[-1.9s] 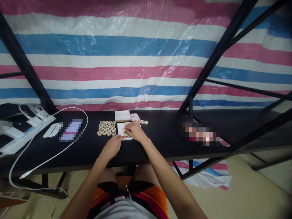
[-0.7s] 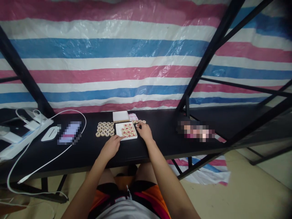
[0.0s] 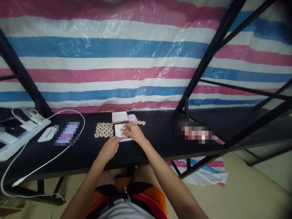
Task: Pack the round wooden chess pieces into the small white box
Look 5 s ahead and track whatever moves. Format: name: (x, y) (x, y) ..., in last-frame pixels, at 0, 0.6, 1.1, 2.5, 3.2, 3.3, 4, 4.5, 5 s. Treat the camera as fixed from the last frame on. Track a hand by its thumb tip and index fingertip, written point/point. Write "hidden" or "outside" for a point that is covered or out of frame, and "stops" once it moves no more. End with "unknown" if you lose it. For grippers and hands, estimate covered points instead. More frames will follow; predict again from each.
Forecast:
round wooden chess piece, red character: (143, 123) (143, 123) (142, 122) (121, 131) hidden hidden hidden hidden hidden
round wooden chess piece, red character: (140, 122) (140, 122) (140, 122) (140, 122) (140, 122) (140, 122) (139, 123) (140, 125) (125, 126)
right hand: (126, 128)/(125, 127) (141, 122)/(140, 116) (140, 122)/(140, 119) (121, 133)/(119, 131) (120, 133)/(118, 130) (120, 133)/(118, 130) (140, 127)/(138, 121) (141, 126)/(141, 124) (125, 127)/(125, 126)

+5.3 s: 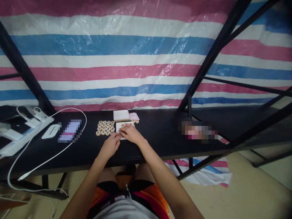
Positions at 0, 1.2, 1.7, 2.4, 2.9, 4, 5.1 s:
round wooden chess piece, red character: (137, 121) hidden (138, 124) (119, 129) hidden hidden hidden
round wooden chess piece, red character: (134, 122) (134, 122) (134, 122) (134, 122) (132, 121) (119, 125) hidden
right hand: (121, 133)/(119, 133) (135, 123)/(131, 119) (138, 126)/(137, 122) (120, 130)/(118, 130) (132, 121)/(130, 123) (119, 127)/(118, 126) (132, 122)/(131, 123)

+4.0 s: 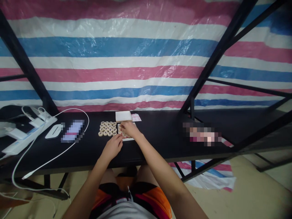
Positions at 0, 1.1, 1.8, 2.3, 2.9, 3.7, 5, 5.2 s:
round wooden chess piece, black character: (100, 134) (100, 134) (101, 135) (119, 135) hidden hidden hidden hidden
round wooden chess piece, black character: (110, 134) (110, 134) (110, 134) hidden hidden (110, 134) (121, 134) (121, 135)
left hand: (121, 141)/(125, 139) (120, 138)/(121, 135) (101, 138)/(100, 137) (121, 137)/(123, 137) (113, 136)/(115, 133) (112, 137)/(111, 135) (122, 137)/(123, 134) (123, 138)/(124, 134)
right hand: (121, 128)/(120, 127) (135, 123)/(133, 124) stops

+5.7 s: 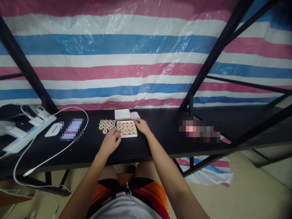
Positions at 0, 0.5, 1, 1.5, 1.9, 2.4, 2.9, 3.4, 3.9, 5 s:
round wooden chess piece, black character: (105, 131) (105, 131) (105, 131) (105, 131) (105, 131) (117, 131) (123, 133) hidden hidden hidden
left hand: (120, 135)/(122, 132) (125, 139)/(125, 131) (122, 136)/(123, 132) (118, 134)/(119, 131) (109, 135)/(110, 131) (118, 132)/(120, 132) (125, 136)/(128, 136) (122, 134)/(124, 134) (119, 134)/(121, 133) (115, 135)/(115, 133)

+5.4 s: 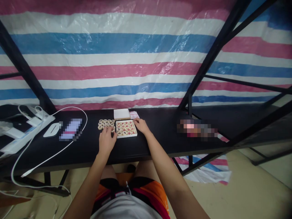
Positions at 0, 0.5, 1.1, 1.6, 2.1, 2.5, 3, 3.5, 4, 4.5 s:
round wooden chess piece, black character: (113, 133) (123, 129) hidden hidden hidden hidden hidden hidden hidden hidden
round wooden chess piece, black character: (100, 127) (100, 127) (100, 127) (100, 127) (100, 127) (100, 128) (100, 130) (127, 129) hidden hidden
left hand: (114, 132)/(115, 130) (124, 132)/(125, 131) (127, 136)/(129, 131) (126, 136)/(127, 132) (122, 132)/(123, 127) (101, 130)/(103, 129) (102, 131)/(103, 129) (127, 131)/(127, 130) (131, 134)/(131, 135) (102, 126)/(101, 123)

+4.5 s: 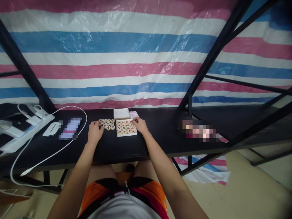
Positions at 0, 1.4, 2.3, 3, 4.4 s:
round wooden chess piece, black character: (100, 125) (116, 129) hidden hidden hidden
left hand: (102, 126)/(101, 122) (119, 132)/(119, 130) (112, 131)/(113, 132) (111, 132)/(113, 130) (114, 129)/(115, 128)
right hand: (133, 121)/(132, 121) (122, 132)/(117, 129) (135, 125)/(134, 124) (133, 126)/(133, 128) (134, 125)/(133, 128)

